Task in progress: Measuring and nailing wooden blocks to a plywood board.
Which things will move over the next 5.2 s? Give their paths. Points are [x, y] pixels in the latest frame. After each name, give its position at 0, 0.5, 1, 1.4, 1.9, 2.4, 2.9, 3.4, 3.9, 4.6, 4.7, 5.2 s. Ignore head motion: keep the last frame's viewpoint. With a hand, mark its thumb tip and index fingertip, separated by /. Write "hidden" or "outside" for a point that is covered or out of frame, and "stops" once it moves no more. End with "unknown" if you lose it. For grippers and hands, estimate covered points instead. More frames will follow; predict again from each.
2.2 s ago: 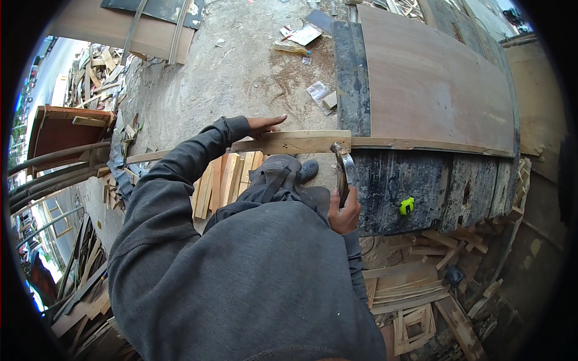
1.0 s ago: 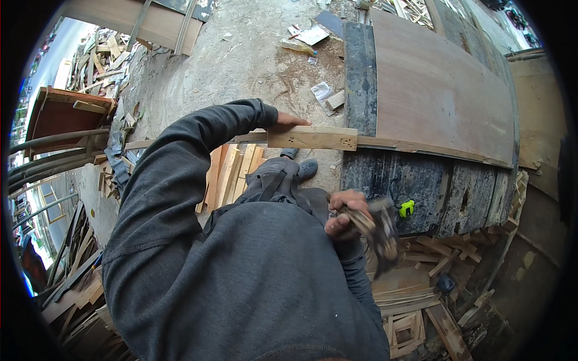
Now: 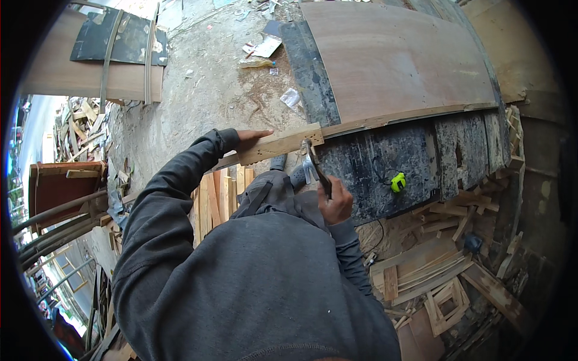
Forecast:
claw hammer with wooden handle: [317, 170] [341, 185] [312, 150] [317, 152] [345, 182] stops
neon green tape measure: [397, 182] [397, 182] [397, 182] [397, 182] [396, 180] [311, 164] [251, 176] [241, 169] [271, 167] [269, 168] [278, 166] [292, 157]
left hand: [271, 131]/[271, 149] [288, 147]/[280, 142] [289, 150]/[278, 145] [291, 152]/[277, 145] [297, 146]/[293, 119] [329, 139]/[331, 151] [272, 165]/[274, 171] [262, 158]/[258, 169] [294, 158]/[289, 168] [256, 166]/[253, 172] [263, 166]/[260, 172] [277, 156]/[274, 164]
right hand: [320, 184]/[328, 177] [343, 197]/[354, 188] [315, 177]/[326, 154] [326, 177]/[334, 154] [392, 180]/[405, 183] [317, 178]/[345, 157] [345, 155]/[344, 159] [423, 165]/[402, 146] [437, 130]/[429, 131] [477, 112]/[473, 114] stops

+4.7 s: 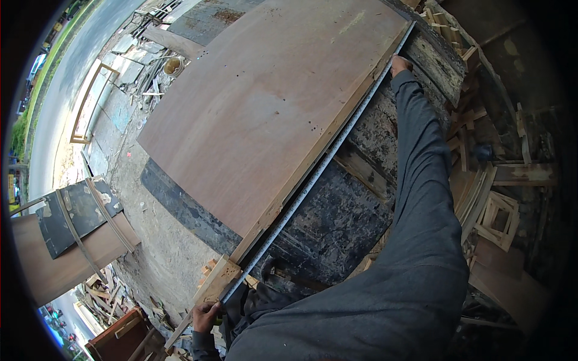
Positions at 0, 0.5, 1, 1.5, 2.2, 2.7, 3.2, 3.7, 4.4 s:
neon green tape measure: [215, 319] [220, 305] [231, 291] [232, 295] [226, 287] [228, 287] [231, 279] [267, 266] [316, 242]
left hand: [217, 304]/[220, 307] [220, 294]/[223, 298] [225, 278]/[229, 282] [222, 280]/[224, 285] [216, 273]/[218, 277] [217, 273]/[219, 278] [222, 263]/[223, 262] [243, 263]/[250, 252] [231, 277]/[213, 261]
right hand: [395, 54]/[394, 60] [395, 52]/[395, 57] [409, 32]/[408, 36] [398, 51]/[397, 51] [403, 54]/[400, 43] [402, 51]/[400, 40] [383, 54]/[383, 60] [253, 293]/[250, 259] [300, 278]/[301, 267]

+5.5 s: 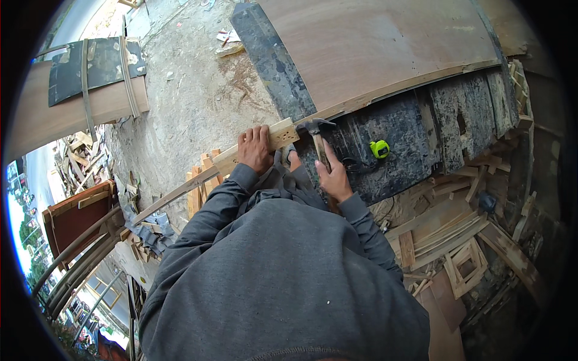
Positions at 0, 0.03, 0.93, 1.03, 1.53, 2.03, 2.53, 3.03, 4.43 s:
claw hammer with wooden handle: [320, 150] [320, 150] [318, 151] [320, 147] [320, 160] [286, 158] [380, 181] [384, 176] [384, 176]
neon green tape measure: [379, 149] [379, 149] [379, 149] [379, 149] [379, 149] [379, 149] [379, 149] [306, 140] [221, 178]
left hand: [272, 150]/[267, 127] [272, 150]/[268, 127] [270, 151]/[266, 127] [268, 151]/[265, 127] [269, 143]/[263, 142] [270, 145]/[264, 140] [271, 135]/[271, 109] [304, 122]/[316, 132] [240, 164]/[239, 174]
right hand: [325, 156]/[333, 136] [319, 160]/[326, 139] [322, 159]/[330, 136] [317, 161]/[324, 137] [315, 178]/[324, 162] [292, 179]/[299, 164] [389, 165]/[409, 162] [288, 160]/[310, 140] [475, 123]/[463, 114]

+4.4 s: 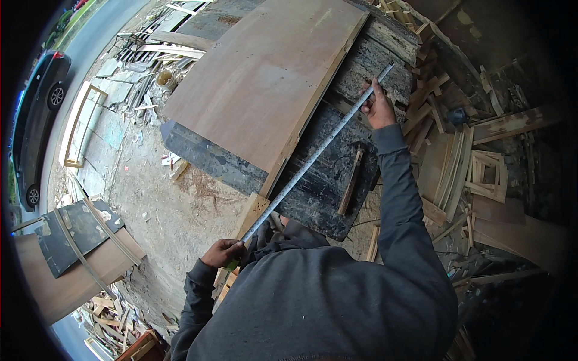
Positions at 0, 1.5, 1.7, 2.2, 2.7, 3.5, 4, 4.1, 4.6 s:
neon green tape measure: [232, 263] [247, 262] [249, 262] [252, 262] [251, 261] [253, 258] [252, 257] [252, 255] [263, 213]
left hand: [241, 246]/[246, 254] [245, 248]/[248, 255] [247, 243]/[251, 250] [245, 228]/[249, 239] [242, 225]/[245, 237] [244, 224]/[244, 236] [242, 223]/[245, 237] [243, 223]/[245, 236] [269, 180]/[266, 192]
right hand: [375, 82]/[364, 84] [346, 51]/[347, 55] [352, 48]/[356, 52] [354, 44]/[353, 44] [360, 45]/[359, 43] [362, 39]/[360, 38] [359, 42]/[358, 38] [360, 39]/[357, 38] [363, 29]/[366, 34]

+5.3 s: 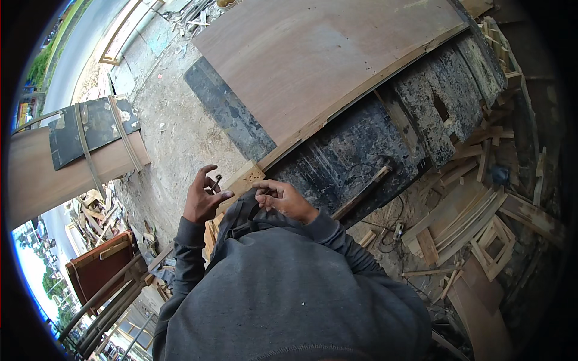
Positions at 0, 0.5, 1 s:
neon green tape measure: [303, 168] [336, 158] [333, 165]
left hand: [233, 197]/[216, 170] [228, 168]/[229, 154] [254, 184]/[252, 180]
right hand: [259, 199]/[254, 186] [314, 163]/[335, 150] [373, 182]/[388, 181]

